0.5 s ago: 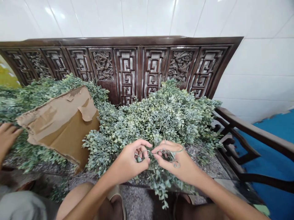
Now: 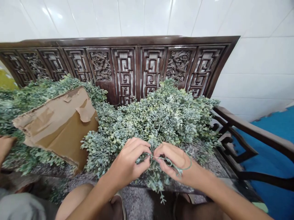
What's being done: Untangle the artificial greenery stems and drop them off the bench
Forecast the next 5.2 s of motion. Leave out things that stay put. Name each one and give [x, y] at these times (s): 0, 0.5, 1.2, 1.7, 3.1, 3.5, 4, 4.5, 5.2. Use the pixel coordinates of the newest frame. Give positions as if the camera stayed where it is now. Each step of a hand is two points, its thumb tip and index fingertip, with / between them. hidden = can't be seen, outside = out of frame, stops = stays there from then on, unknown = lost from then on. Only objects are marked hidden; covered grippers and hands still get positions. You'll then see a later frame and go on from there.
artificial greenery stem bunch: [158, 173] [160, 174] [166, 176] [158, 170] [158, 203] [158, 204] [160, 203] [160, 197] [162, 179]
left hand: [148, 155]/[151, 155] [148, 154]/[152, 152] [156, 159]/[156, 167] [148, 141]/[149, 145] unknown
right hand: [161, 160]/[158, 161] [155, 154]/[151, 152] [164, 151]/[162, 154] [162, 151]/[159, 153] [154, 190]/[149, 191] [157, 188]/[151, 189] [158, 186]/[153, 188] [157, 179]/[153, 181] [159, 151]/[158, 155]

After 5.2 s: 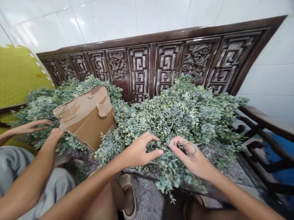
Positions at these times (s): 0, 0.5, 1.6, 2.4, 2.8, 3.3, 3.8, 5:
artificial greenery stem bunch: [174, 171] [179, 163] [174, 160] [175, 160] [177, 158] [175, 160] [174, 158] [172, 162]
left hand: [159, 149]/[158, 140] [174, 149]/[169, 145] [172, 151]/[169, 148] [165, 139]/[166, 147] [169, 147]/[170, 146] [165, 157]/[177, 157] [170, 146]/[172, 153] [165, 148]/[164, 153]
right hand: [171, 146]/[170, 149] [174, 144]/[174, 146] [171, 133]/[172, 137] [171, 140]/[171, 142] [173, 134]/[173, 139] [171, 138]/[171, 140] [175, 150]/[172, 138] [171, 146]/[166, 149]

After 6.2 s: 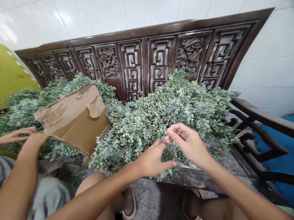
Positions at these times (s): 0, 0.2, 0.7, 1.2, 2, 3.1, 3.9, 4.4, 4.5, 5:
artificial greenery stem bunch: [165, 159] [165, 159] [157, 159] [156, 168] [152, 167] [151, 175] [155, 179] [157, 166] [157, 166] [150, 169]
left hand: [174, 161]/[172, 145] [164, 146]/[167, 147] [155, 131]/[153, 132] [164, 154]/[164, 148] [167, 149]/[167, 153] [161, 155]/[161, 157] [169, 161]/[168, 162] [157, 135]/[155, 139] [157, 136]/[155, 140] [162, 148]/[164, 150]
right hand: [168, 131]/[168, 134] [173, 130]/[172, 130] [163, 152]/[160, 150] [163, 157]/[164, 149] [168, 151]/[164, 148] [175, 148]/[173, 149] [154, 127]/[152, 127] [160, 155]/[158, 147] [160, 154]/[158, 149] [167, 150]/[166, 149]

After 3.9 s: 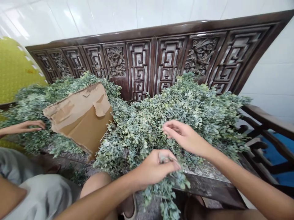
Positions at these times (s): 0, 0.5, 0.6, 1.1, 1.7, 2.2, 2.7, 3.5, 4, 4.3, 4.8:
artificial greenery stem bunch: [164, 186] [167, 172] [166, 172] [158, 174] [159, 172] [161, 171] [158, 172] [152, 199] [151, 188] [162, 177] [158, 171]
left hand: [180, 168]/[178, 169] [167, 139]/[164, 143] [167, 140]/[165, 144] [172, 153]/[173, 155] [170, 149]/[171, 153] [169, 153]/[171, 156] [168, 155]/[167, 157] [172, 194]/[178, 196] [171, 166]/[172, 167] [164, 145]/[164, 147] [165, 144]/[164, 147]
right hand: [163, 130]/[161, 130] [170, 160]/[167, 152] [169, 159]/[167, 154] [177, 156]/[176, 155] [176, 152]/[169, 150] [177, 156]/[170, 155] [173, 156]/[170, 155] [147, 130]/[148, 130] [159, 134]/[157, 138] [168, 158]/[160, 155] [175, 153]/[172, 152]

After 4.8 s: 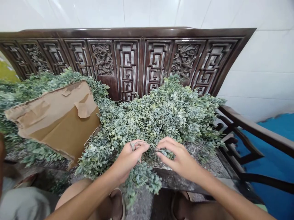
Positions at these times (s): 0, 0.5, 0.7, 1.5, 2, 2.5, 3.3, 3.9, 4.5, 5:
artificial greenery stem bunch: [142, 173] [141, 178] [140, 174] [144, 175] [144, 175] [141, 182] [137, 201] [137, 210] [135, 176] [137, 165]
left hand: [150, 145]/[149, 147] [152, 148]/[151, 152] [151, 150]/[152, 153] [150, 162]/[152, 162] [149, 166]/[149, 165] [147, 173]/[146, 176] [143, 209]/[146, 207] outside/[151, 219] [139, 134]/[137, 137] [138, 136]/[136, 138]
right hand: [160, 153]/[157, 153] [163, 153]/[156, 152] [156, 161]/[156, 151] [158, 159]/[155, 161] [158, 161]/[156, 165] [156, 171]/[156, 177] [174, 166]/[172, 169] [109, 130]/[113, 123] [144, 155]/[139, 162] [144, 152]/[142, 159]

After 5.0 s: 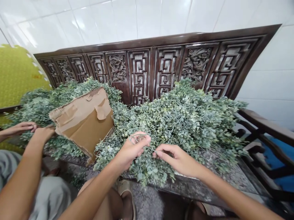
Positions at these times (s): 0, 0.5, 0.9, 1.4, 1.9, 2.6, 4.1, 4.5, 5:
artificial greenery stem bunch: [151, 164] [152, 165] [149, 163] [147, 162] [153, 172] [149, 171] [149, 190] [145, 166] [150, 168]
left hand: [152, 137]/[149, 139] [157, 155]/[157, 156] [155, 151]/[152, 154] [148, 147]/[151, 151] [164, 154]/[162, 154] [163, 151]/[161, 153] [178, 186]/[175, 186] [146, 133]/[145, 135] [144, 132]/[143, 134]
right hand: [157, 152]/[155, 159] [160, 152]/[160, 160] [168, 153]/[164, 154] [167, 154]/[167, 153] [166, 154]/[164, 152] [165, 150]/[162, 149] [135, 117]/[135, 116] [155, 156]/[151, 151] [155, 153]/[153, 144]

